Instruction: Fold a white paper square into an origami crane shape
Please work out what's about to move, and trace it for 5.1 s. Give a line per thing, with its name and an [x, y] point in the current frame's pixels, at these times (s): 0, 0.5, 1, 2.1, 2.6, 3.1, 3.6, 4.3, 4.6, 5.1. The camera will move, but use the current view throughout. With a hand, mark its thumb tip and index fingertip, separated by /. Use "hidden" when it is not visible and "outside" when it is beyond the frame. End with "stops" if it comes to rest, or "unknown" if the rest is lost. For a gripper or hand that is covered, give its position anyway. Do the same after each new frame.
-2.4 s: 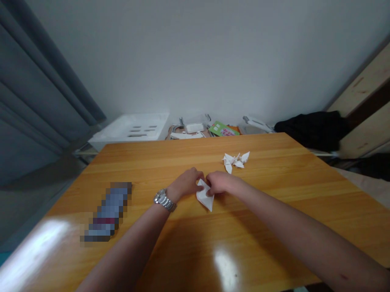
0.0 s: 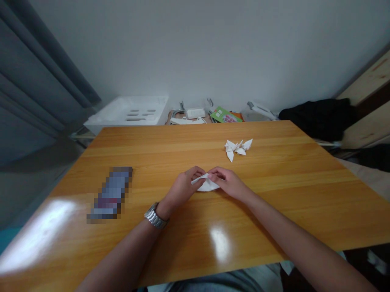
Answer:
partly folded white origami paper: [207, 183] [208, 182] [209, 181] [206, 187] [205, 191] [209, 185] [212, 189] [213, 185] [214, 183] [214, 189]
left hand: [205, 180]/[205, 176] [203, 182]/[208, 176] [206, 182]/[207, 178] [206, 178]/[204, 181] [207, 182]/[202, 186] [208, 183]/[207, 178] [207, 182]/[209, 181] [205, 174]/[204, 172] [201, 171]/[203, 167] [209, 179]/[209, 179]
right hand: [208, 177]/[207, 177] [209, 178]/[208, 177] [211, 178]/[209, 176] [216, 177]/[212, 181] [215, 183]/[212, 186] [214, 178]/[214, 185] [212, 183]/[212, 187] [214, 179]/[217, 187] [215, 178]/[217, 185] [213, 181]/[217, 188]

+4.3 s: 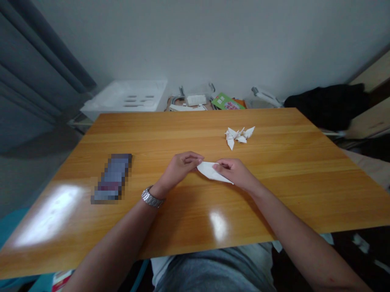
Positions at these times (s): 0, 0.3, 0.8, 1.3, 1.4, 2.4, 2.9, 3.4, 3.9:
partly folded white origami paper: [211, 171] [213, 170] [212, 175] [213, 177] [213, 177] [212, 173] [210, 180] [208, 172] [208, 171]
left hand: [204, 161]/[203, 159] [200, 158]/[202, 154] [208, 166]/[208, 166] [207, 170]/[206, 170] [208, 170]/[207, 170] [201, 166]/[205, 159] [210, 172]/[208, 174] [205, 166]/[205, 168] [204, 166]/[203, 168]

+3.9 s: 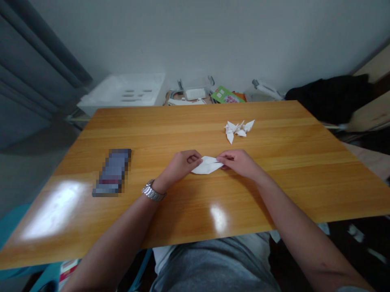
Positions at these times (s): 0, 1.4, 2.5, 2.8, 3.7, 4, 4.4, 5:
partly folded white origami paper: [207, 165] [206, 151] [208, 161] [208, 162] [210, 160] [208, 159] [209, 159] [207, 165]
left hand: [203, 160]/[203, 162] [205, 155]/[198, 157] [204, 158]/[203, 156] [205, 158]/[204, 157] [207, 159]/[208, 155] [204, 158]/[206, 154] [205, 159]/[206, 150] [207, 158]/[205, 160]
right hand: [217, 159]/[216, 164] [209, 162]/[211, 155] [215, 158]/[211, 158] [212, 158]/[211, 153] [216, 160]/[212, 154] [211, 162]/[210, 153] [213, 157]/[212, 153] [212, 160]/[211, 153]

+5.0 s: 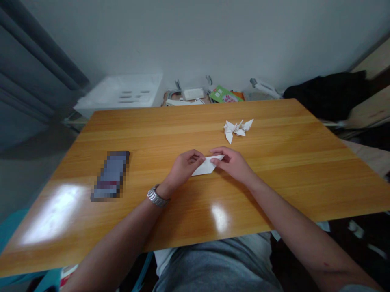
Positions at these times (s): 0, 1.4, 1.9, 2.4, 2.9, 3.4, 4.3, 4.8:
partly folded white origami paper: [207, 165] [206, 166] [208, 168] [205, 166] [205, 169] [208, 162] [208, 159] [211, 156]
left hand: [207, 159]/[204, 161] [209, 160]/[205, 161] [210, 162]/[206, 164] [208, 159]/[207, 158] [208, 161]/[206, 164] [205, 157]/[203, 161] [199, 156]/[202, 155] [205, 168]/[209, 157]
right hand: [211, 160]/[210, 153] [213, 157]/[213, 154] [214, 153]/[215, 157] [215, 154]/[215, 156] [210, 160]/[210, 164] [216, 156]/[213, 157] [218, 153]/[217, 156] [217, 152]/[213, 150]

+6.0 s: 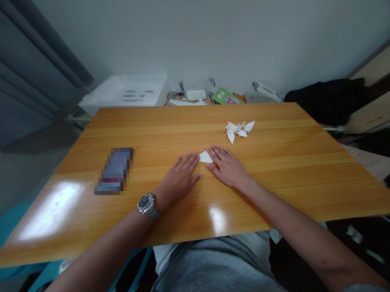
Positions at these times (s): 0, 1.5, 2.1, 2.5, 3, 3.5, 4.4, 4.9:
left hand: [199, 175]/[200, 158] [199, 176]/[204, 161] [199, 176]/[204, 160] [199, 177]/[204, 161] [201, 174]/[204, 161] [206, 166]/[207, 161] [207, 166]/[207, 165] [205, 162]/[204, 163]
right hand: [207, 165]/[207, 150] [205, 167]/[205, 151] [220, 164]/[221, 149] [226, 163]/[224, 149] [215, 161]/[208, 159] [213, 162]/[208, 162] [212, 165]/[210, 166] [211, 160]/[210, 162]

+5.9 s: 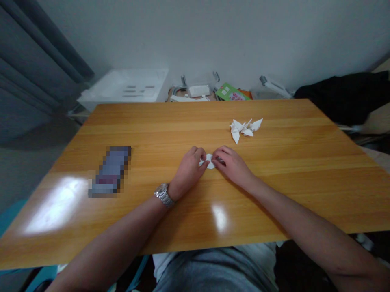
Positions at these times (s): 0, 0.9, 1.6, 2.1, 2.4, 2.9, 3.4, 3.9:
left hand: [207, 161]/[205, 160] [207, 161]/[205, 160] [204, 161]/[207, 161] [205, 162]/[209, 164] [202, 165]/[209, 164] [206, 171]/[211, 162] stops
right hand: [214, 160]/[213, 162] [212, 161]/[213, 154] [217, 161]/[213, 153] [218, 161]/[212, 155] [218, 161]/[210, 158] [217, 162]/[211, 157] [217, 164]/[211, 160] [217, 165]/[211, 161]

